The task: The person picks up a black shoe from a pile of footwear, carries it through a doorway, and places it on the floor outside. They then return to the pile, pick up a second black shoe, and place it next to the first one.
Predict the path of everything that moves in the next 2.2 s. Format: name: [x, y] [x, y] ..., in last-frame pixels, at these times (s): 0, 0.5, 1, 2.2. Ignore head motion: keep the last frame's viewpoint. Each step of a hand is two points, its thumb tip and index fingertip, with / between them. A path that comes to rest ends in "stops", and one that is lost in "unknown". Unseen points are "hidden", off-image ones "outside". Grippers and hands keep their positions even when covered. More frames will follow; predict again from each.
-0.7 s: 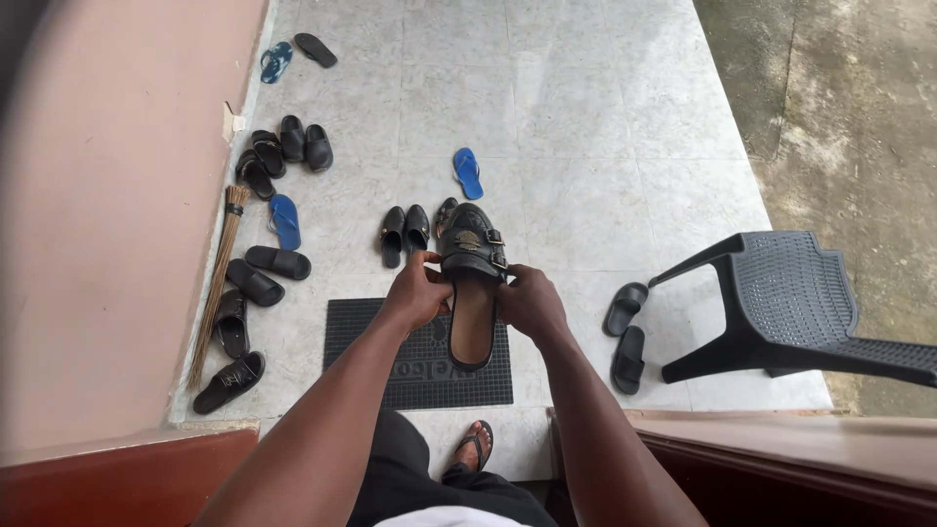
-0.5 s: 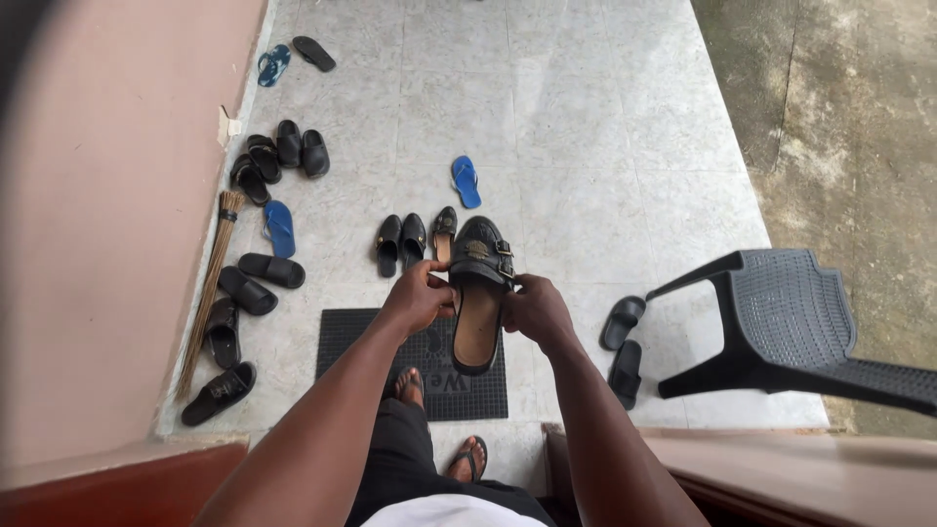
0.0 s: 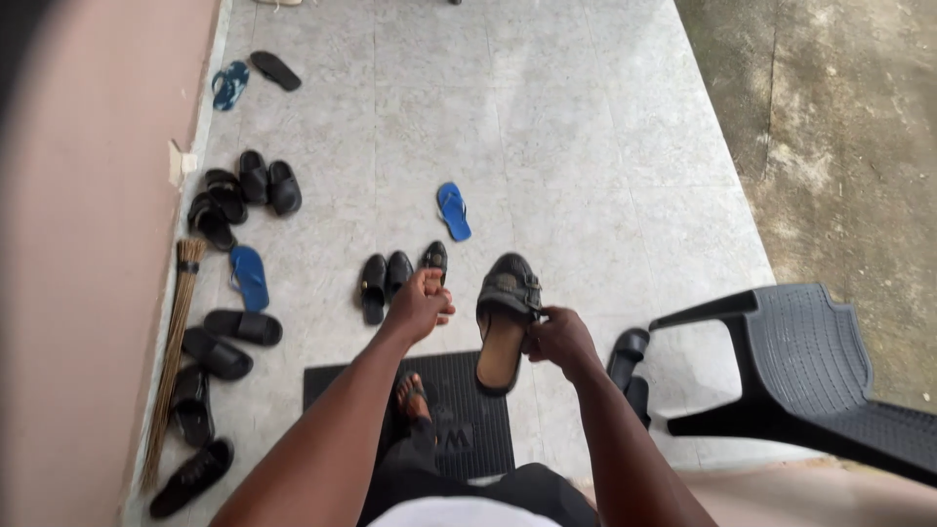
black buckled mule with tan insole: [505, 319] [486, 345] [475, 356] [434, 274]
left hand: [450, 299]/[442, 279] [394, 333]/[390, 317] [358, 367]/[352, 352] [362, 317]/[355, 296]
right hand: [532, 328]/[528, 321] [508, 355]/[504, 350] [495, 361]/[492, 360] [450, 288]/[455, 267]

